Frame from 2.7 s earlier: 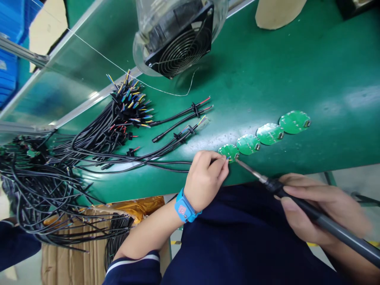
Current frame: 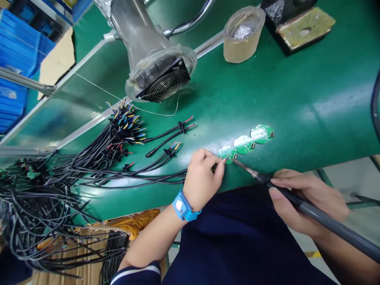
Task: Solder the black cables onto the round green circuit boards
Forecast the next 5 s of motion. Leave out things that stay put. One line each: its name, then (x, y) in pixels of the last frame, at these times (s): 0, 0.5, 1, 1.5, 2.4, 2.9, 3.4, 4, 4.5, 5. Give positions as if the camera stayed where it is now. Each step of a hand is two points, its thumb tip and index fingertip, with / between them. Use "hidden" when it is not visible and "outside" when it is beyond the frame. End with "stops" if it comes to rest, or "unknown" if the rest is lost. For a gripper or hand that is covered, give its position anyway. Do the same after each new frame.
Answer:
soldering iron: (303, 206) (294, 212) (298, 203) (301, 194) (297, 207) hidden hidden (335, 196) (326, 192) (320, 197)
long black cable: (166, 177) (169, 175) (168, 175) (169, 175) (168, 175) (163, 176) (174, 171) stops
long black cable: (134, 173) (134, 173) (134, 173) (134, 173) (134, 173) (134, 173) (130, 173) (174, 168) stops
left hand: (224, 161)/(223, 164) (225, 161)/(222, 163) (224, 160)/(222, 164) (224, 159)/(222, 164) (227, 163)/(226, 161) (227, 166)/(227, 163) (176, 149)/(174, 148) (241, 154)/(240, 155) (245, 152)/(241, 157) (244, 152)/(238, 157)
right hand: (269, 189)/(273, 182) (260, 189)/(262, 188) unknown

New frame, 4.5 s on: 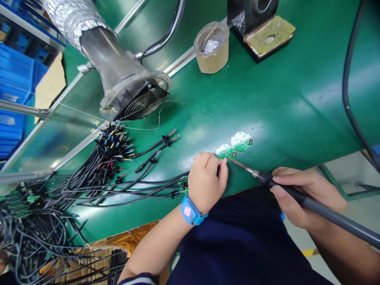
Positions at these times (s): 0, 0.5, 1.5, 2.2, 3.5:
soldering iron: (303, 199) (298, 205) (301, 192) (313, 188) (307, 193)
right hand: (273, 188)/(277, 179) (268, 191)/(271, 183) (274, 182)/(277, 178) (294, 184)/(297, 177) (279, 183)/(282, 176)

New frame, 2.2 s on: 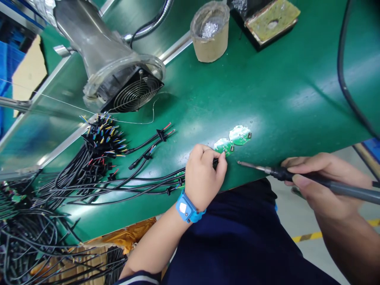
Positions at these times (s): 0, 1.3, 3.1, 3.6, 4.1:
soldering iron: (312, 181) (306, 186) hidden (338, 162) (332, 166)
long black cable: (119, 185) (119, 185) (83, 201) (147, 171) (166, 161)
left hand: (224, 155)/(221, 160) (222, 155)/(220, 160) (152, 153)/(148, 151) (238, 146)/(238, 150) (241, 143)/(239, 150)
right hand: (292, 178)/(296, 171) (278, 177)/(282, 170) unknown

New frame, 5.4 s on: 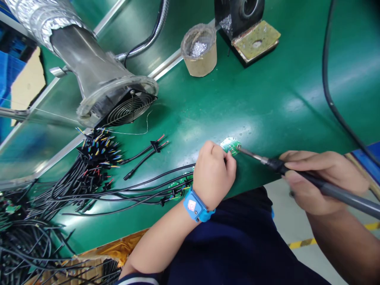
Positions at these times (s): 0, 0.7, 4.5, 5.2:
soldering iron: (312, 182) (307, 178) (200, 262) (209, 199)
short black cable with plug: hidden hidden (73, 254) (131, 226)
left hand: (229, 153)/(228, 161) (227, 151)/(226, 159) (116, 227)/(116, 228) (160, 208)/(162, 209)
right hand: (281, 173)/(287, 165) (272, 170)/(276, 162) (193, 243)/(164, 231) (190, 203)/(192, 196)

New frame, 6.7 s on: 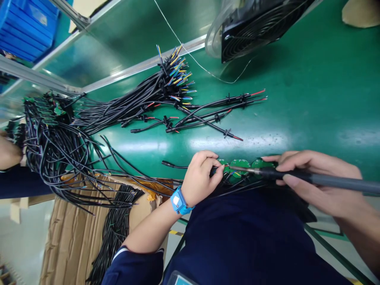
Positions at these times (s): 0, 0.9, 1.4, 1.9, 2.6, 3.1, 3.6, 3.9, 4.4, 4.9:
soldering iron: (306, 178) (304, 177) (303, 176) (304, 174) (304, 170) (329, 157) (339, 163) (345, 167) (342, 169) hidden

